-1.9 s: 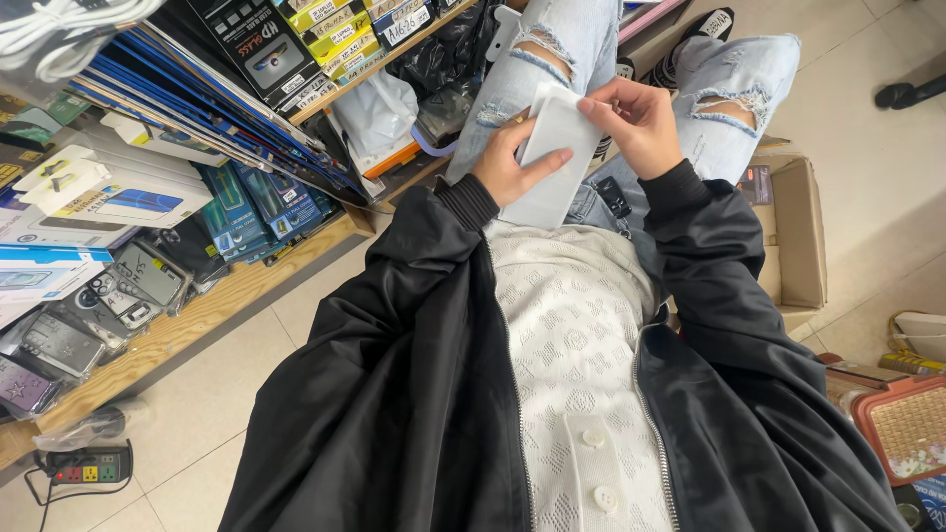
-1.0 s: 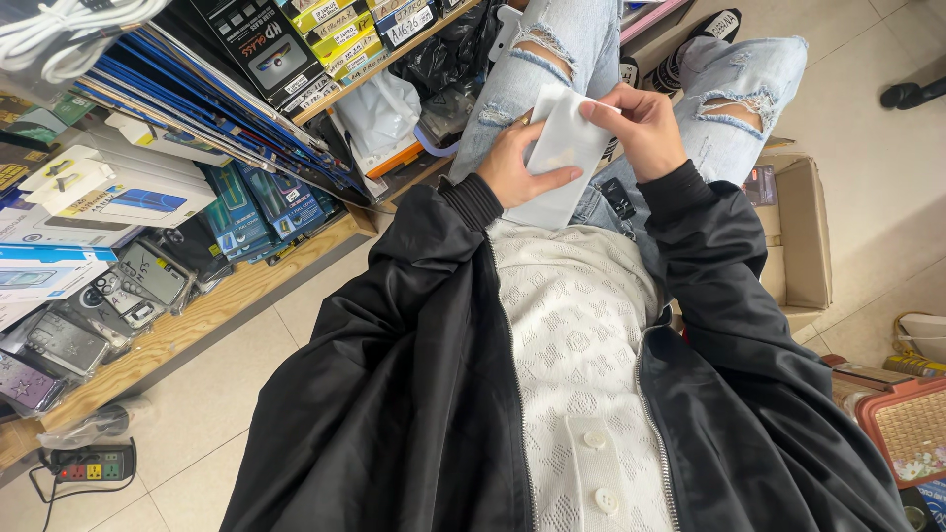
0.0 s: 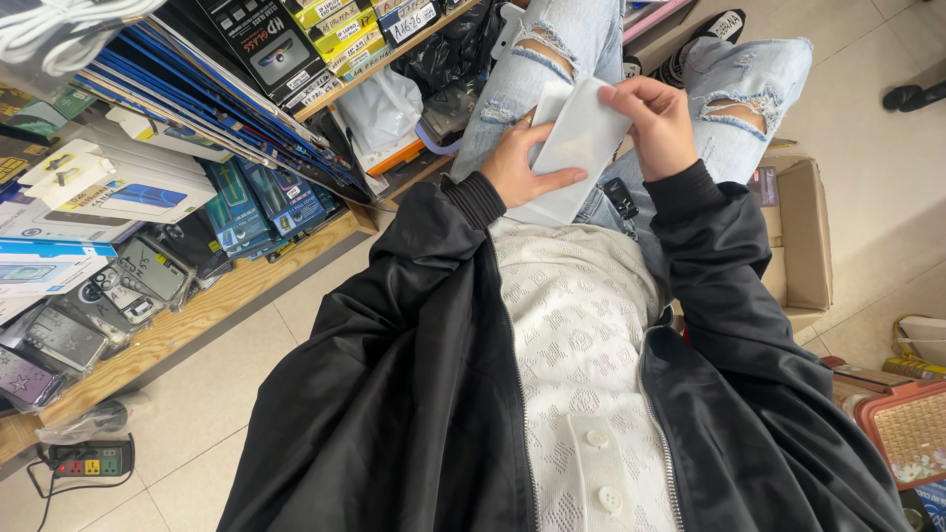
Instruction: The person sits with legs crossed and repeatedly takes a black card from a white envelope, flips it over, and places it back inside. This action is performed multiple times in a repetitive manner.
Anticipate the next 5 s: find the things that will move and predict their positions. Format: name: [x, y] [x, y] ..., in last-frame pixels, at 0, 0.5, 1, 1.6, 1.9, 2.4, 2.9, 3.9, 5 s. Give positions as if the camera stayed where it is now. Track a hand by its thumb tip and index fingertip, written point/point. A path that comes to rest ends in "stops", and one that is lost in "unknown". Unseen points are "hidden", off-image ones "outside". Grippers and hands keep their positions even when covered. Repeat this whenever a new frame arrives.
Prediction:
black screen protector card with gold logo: [585, 132] [607, 121] [624, 80] [677, 89] [614, 101] [603, 90] [573, 61] [597, 92] [577, 69]
white translucent envelope: [579, 146] [590, 148] [587, 132] [585, 114] [570, 107] [564, 97] [530, 80] [562, 94] [531, 77]
left hand: [583, 175]/[577, 139] [585, 179]/[580, 148] [575, 153]/[573, 136] [558, 126]/[549, 153] [563, 133]/[565, 148] [563, 132]/[555, 149] [538, 107]/[540, 127] [555, 125]/[557, 142] [530, 98]/[542, 122]
right hand: [604, 94]/[611, 107] [644, 65]/[653, 99] [650, 59]/[644, 60] [720, 36]/[695, 21] [666, 71]/[670, 60] [641, 76]/[667, 13] [571, 132]/[544, 97] [644, 73]/[637, 21] [576, 138]/[541, 123]

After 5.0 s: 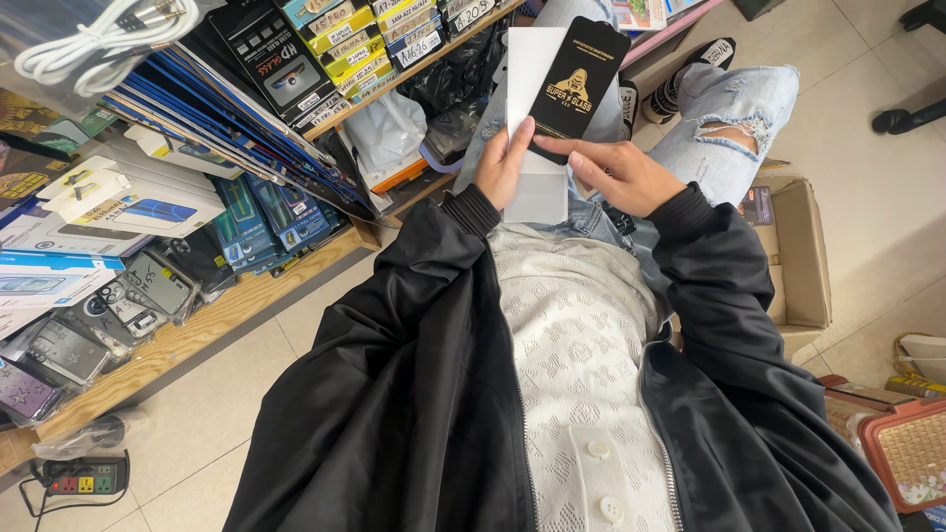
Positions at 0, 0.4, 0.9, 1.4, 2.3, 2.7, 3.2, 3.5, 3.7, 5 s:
black screen protector card with gold logo: [575, 90] [600, 116] [585, 107] [588, 107] [589, 111] [585, 109] [588, 116] [587, 113] [591, 116] [583, 105]
white translucent envelope: [531, 98] [560, 107] [550, 99] [552, 100] [553, 100] [552, 101] [555, 102] [556, 101] [556, 103] [546, 95]
left hand: [530, 117]/[541, 140] [547, 139]/[553, 154] [530, 112]/[554, 132] [527, 122]/[544, 144] [535, 117]/[547, 131] [532, 115]/[546, 127] [536, 120]/[549, 128] [534, 120]/[548, 127] [535, 123]/[548, 130] [527, 116]/[543, 113]
right hand: [574, 155]/[541, 141] [625, 102]/[618, 57] [568, 154]/[540, 123] [582, 146]/[552, 131] [613, 114]/[591, 74] [587, 144]/[563, 114] [632, 107]/[618, 63] [589, 142]/[562, 117] [593, 134]/[566, 108] [572, 162]/[545, 138]

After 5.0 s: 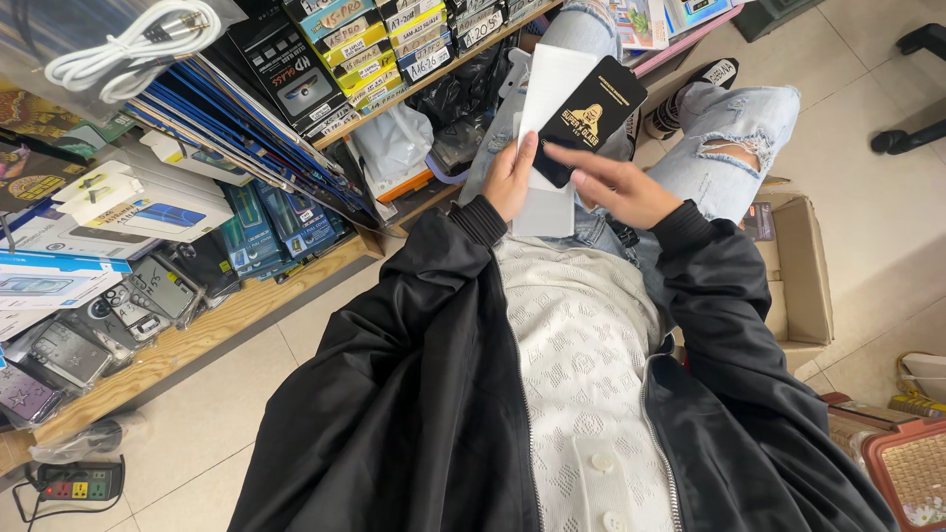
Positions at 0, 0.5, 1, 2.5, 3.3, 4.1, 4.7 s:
black screen protector card with gold logo: [587, 121] [588, 125] [589, 122] [595, 133] [594, 133] [597, 133] [608, 131]
left hand: [532, 130]/[547, 128] [536, 134]/[549, 130] [535, 134]/[547, 131] [538, 133]/[556, 150] [540, 141]/[554, 137] [540, 137]/[553, 146] [564, 147]/[559, 160]
right hand: [576, 176]/[549, 152] [621, 131]/[617, 83] [594, 153]/[566, 146] [575, 175]/[549, 168] [669, 102]/[634, 89] [579, 181]/[563, 190] [621, 133]/[618, 144]

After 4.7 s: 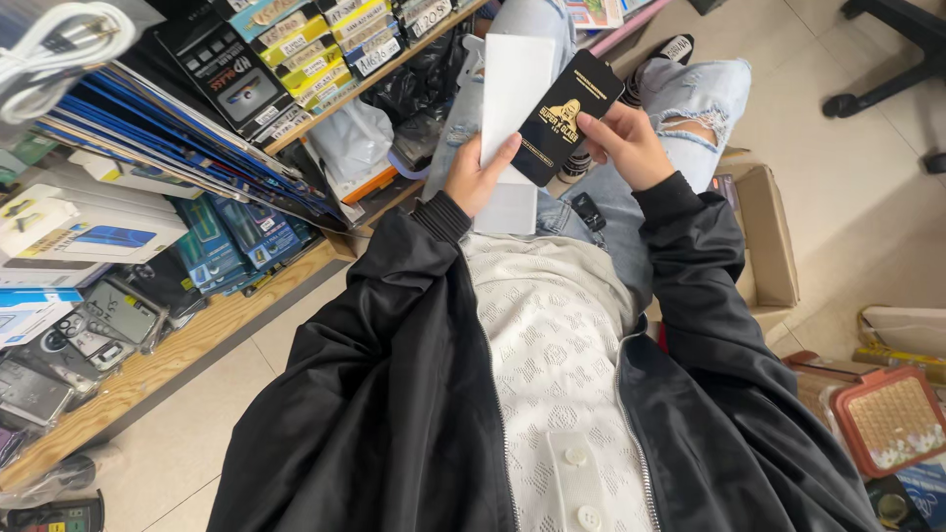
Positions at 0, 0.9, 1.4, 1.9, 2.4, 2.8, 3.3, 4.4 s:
black screen protector card with gold logo: [565, 117] [596, 72] [604, 72] [623, 66] [644, 59] [641, 62] [589, 93] [535, 156]
white translucent envelope: [514, 108] [547, 171] [544, 167] [538, 169] [536, 170] [533, 165] stops
left hand: [521, 136]/[519, 149] [533, 160]/[530, 157] [518, 145]/[516, 158] [531, 158]/[536, 160] [533, 161]/[521, 170] [529, 155]/[517, 168] [521, 146]/[518, 162] [522, 143]/[521, 159]
right hand: [578, 117]/[576, 129] [620, 85]/[611, 64] [625, 83]/[617, 72] [640, 82]/[638, 64] [666, 73]/[652, 67] [662, 72]/[654, 91] [609, 91]/[600, 83] [560, 137]/[567, 109]

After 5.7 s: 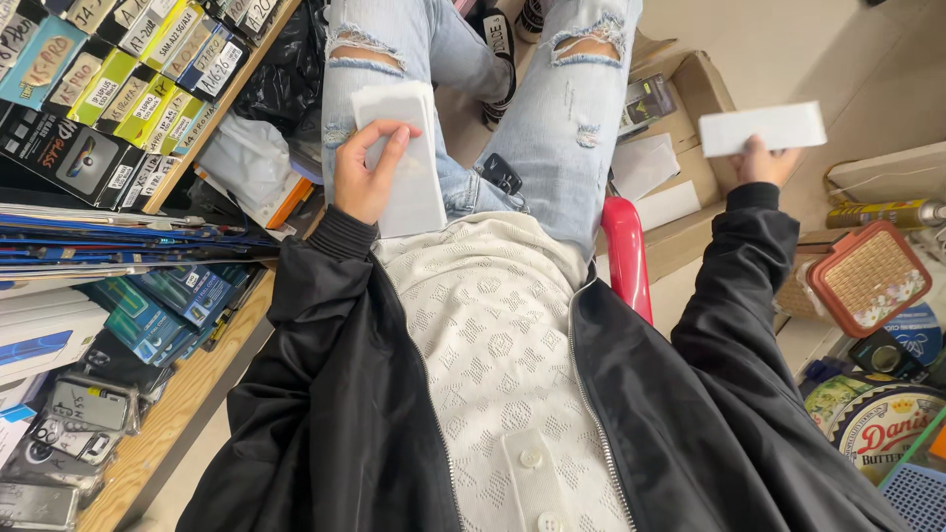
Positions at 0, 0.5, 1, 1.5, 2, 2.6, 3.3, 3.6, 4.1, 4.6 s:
white translucent envelope: [763, 129] [702, 154] hidden hidden hidden hidden hidden hidden hidden hidden
black screen protector card with gold logo: hidden hidden hidden hidden [396, 162] [402, 149] [416, 137] [424, 135] [427, 135] [437, 101]
white translucent envelope: [402, 163] [407, 163] [391, 166] [386, 163] [395, 163] [399, 148] [413, 138] [422, 138] stops
stack of white envelopes: [399, 158] [403, 159] [389, 162] [381, 162] [387, 162] stops
left hand: [403, 130]/[417, 140] [408, 131]/[423, 135] [384, 129]/[404, 124] [390, 136]/[388, 121] [393, 134]/[375, 102] [396, 133]/[364, 87] [421, 152]/[413, 128] stops
right hand: [756, 137]/[782, 124] [704, 157]/[722, 163] [706, 97]/[698, 98] [407, 49]/[402, 39] [401, 95]/[405, 89] [409, 83]/[420, 84] [434, 54]/[449, 80] [445, 62]/[466, 91] [445, 75]/[439, 78] [445, 51]/[456, 68]

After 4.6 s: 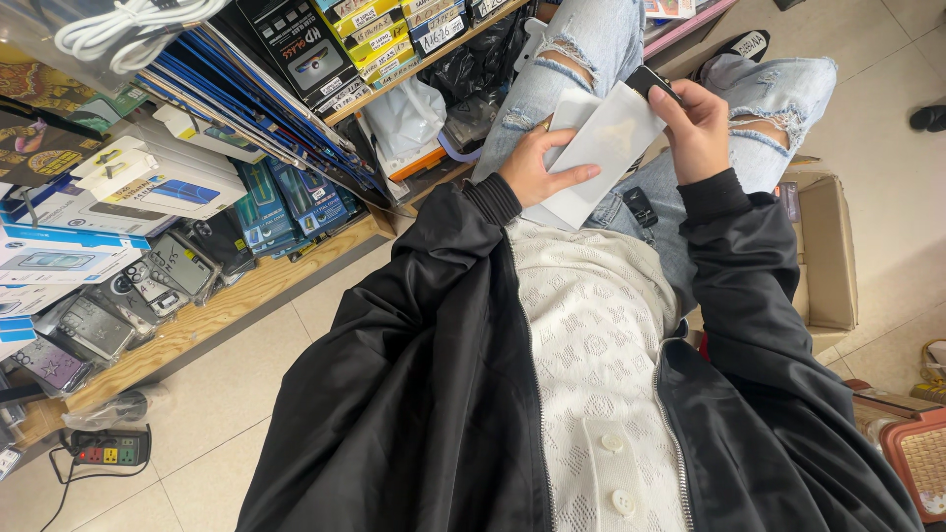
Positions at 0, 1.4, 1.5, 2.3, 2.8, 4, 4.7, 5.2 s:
black screen protector card with gold logo: [621, 129] [634, 105] [633, 105] [609, 84] [621, 94] [616, 86] [621, 92] [606, 76]
white translucent envelope: [600, 155] [594, 161] [593, 161] [581, 144] [591, 152] [586, 148] [590, 152] [579, 144]
left hand: [596, 170]/[596, 145] [586, 144]/[571, 165] [586, 143]/[551, 162] [572, 126]/[546, 151] [579, 135]/[553, 158] [575, 130]/[545, 152] [578, 134]/[565, 155] [567, 123]/[541, 149]
right hand: [652, 90]/[653, 108] [688, 70]/[662, 77] [686, 70]/[662, 72] [607, 124]/[592, 84] [668, 82]/[668, 36] [603, 132]/[573, 106] [676, 80]/[680, 32] [604, 140]/[579, 107]

